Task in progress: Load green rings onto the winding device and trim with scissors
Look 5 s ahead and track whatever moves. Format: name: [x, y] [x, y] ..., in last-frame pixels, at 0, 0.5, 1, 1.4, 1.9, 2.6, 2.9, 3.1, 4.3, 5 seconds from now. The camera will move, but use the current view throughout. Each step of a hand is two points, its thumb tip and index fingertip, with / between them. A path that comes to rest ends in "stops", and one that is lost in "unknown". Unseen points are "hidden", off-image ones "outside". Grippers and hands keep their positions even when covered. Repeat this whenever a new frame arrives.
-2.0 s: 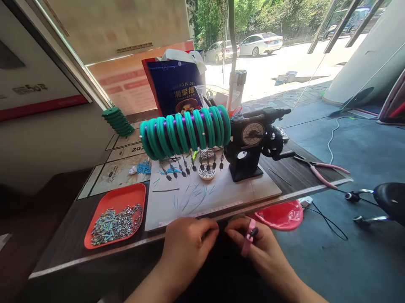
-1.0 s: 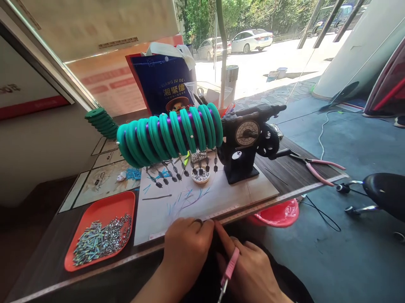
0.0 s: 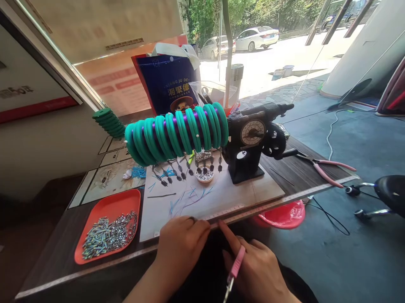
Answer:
pink-handled scissors: [234, 273] [233, 273] [238, 271] [234, 262] [254, 255] [249, 229] [250, 236] [256, 238] [267, 258] [236, 273]
left hand: [206, 225]/[207, 228] [204, 226]/[206, 229] [212, 243]/[213, 249] [217, 253]/[218, 255] [196, 222]/[216, 226] [213, 254]/[221, 221] [215, 255]/[220, 222] [213, 258]/[216, 226] [210, 226]/[214, 232] [210, 223]/[215, 225]
right hand: [231, 246]/[221, 219] [231, 247]/[219, 221] [228, 286]/[240, 283] [227, 275]/[239, 282] [226, 265]/[228, 271] [221, 243]/[226, 255] [219, 253]/[227, 258] [224, 251]/[231, 260] [232, 252]/[223, 222] [226, 254]/[219, 220]

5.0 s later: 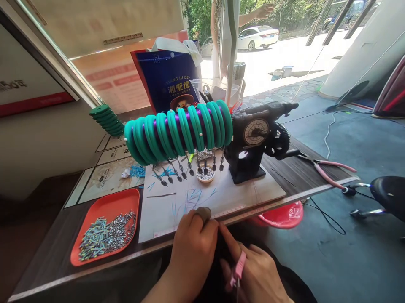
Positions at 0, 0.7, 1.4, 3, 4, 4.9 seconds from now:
pink-handled scissors: [238, 274] [238, 276] [238, 275] [211, 268] [253, 244] [240, 272]
left hand: [211, 224]/[216, 226] [203, 228]/[207, 226] [204, 226]/[208, 226] [215, 254]/[216, 257] [212, 250]/[220, 255] [208, 223]/[212, 227]
right hand: [228, 255]/[220, 221] [227, 256]/[224, 222] [228, 257]/[221, 225] [196, 277]/[209, 289] [230, 256]/[235, 259] [227, 251]/[216, 224]

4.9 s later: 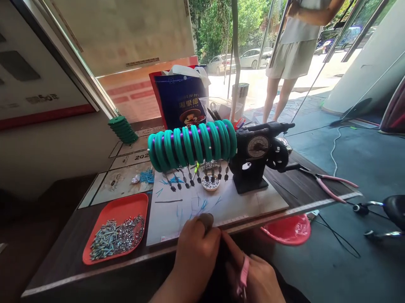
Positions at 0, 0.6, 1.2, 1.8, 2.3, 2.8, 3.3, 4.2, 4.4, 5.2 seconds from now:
pink-handled scissors: [244, 279] [242, 277] [242, 278] [252, 284] [236, 278] [244, 277] [244, 290] outside outside [259, 267]
left hand: [214, 229]/[217, 233] [216, 229]/[218, 232] [211, 232]/[214, 233] [213, 240]/[217, 242] [222, 264]/[224, 269] [220, 267]/[223, 273] [141, 245]/[148, 237] [206, 293]/[204, 301] outside [220, 244]/[224, 249]
right hand: [232, 259]/[221, 231] [234, 256]/[223, 230] [235, 255]/[224, 227] [229, 286]/[230, 257] [227, 291]/[238, 294] [237, 276]/[251, 291] [218, 294]/[218, 299] outside [224, 302]/outside [236, 249]/[235, 257]

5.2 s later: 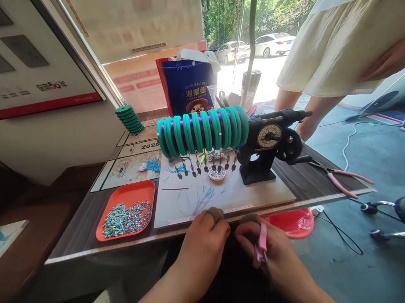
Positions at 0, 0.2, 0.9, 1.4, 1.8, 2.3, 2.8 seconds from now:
pink-handled scissors: [262, 252] [274, 247] [266, 249] [266, 250] [263, 266] [245, 265] [246, 266]
left hand: [224, 229]/[228, 234] [227, 225]/[233, 230] [217, 244]/[234, 227] [223, 223]/[225, 225] [223, 217]/[224, 218] [222, 218]/[223, 216] [216, 219]/[218, 218]
right hand: [240, 234]/[238, 241] [241, 234]/[235, 222] [231, 236]/[229, 232] [242, 228]/[237, 226] [235, 244]/[230, 217] [237, 245]/[227, 217] [237, 244]/[231, 218]

